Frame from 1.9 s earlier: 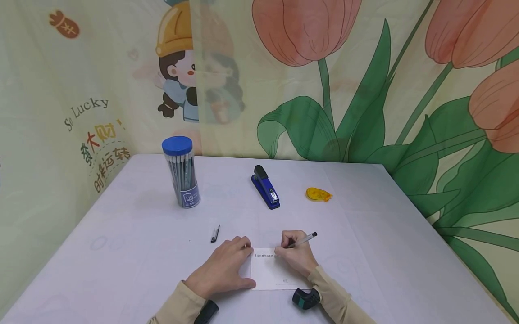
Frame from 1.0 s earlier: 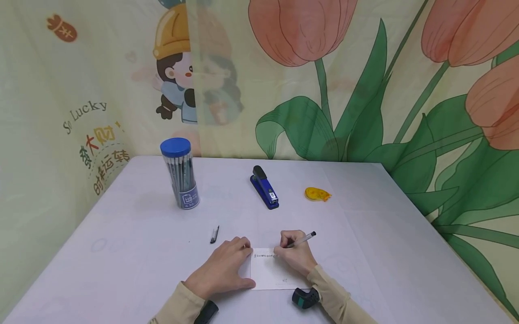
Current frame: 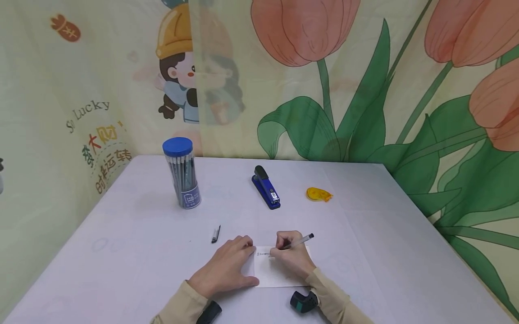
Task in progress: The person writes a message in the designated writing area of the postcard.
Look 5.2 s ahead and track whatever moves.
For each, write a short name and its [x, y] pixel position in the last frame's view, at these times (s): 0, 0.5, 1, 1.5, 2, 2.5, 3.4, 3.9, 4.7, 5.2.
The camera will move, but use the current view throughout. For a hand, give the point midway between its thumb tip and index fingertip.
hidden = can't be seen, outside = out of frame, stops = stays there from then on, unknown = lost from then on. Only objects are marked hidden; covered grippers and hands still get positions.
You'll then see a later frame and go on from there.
right hand: [275, 253] [269, 253] stops

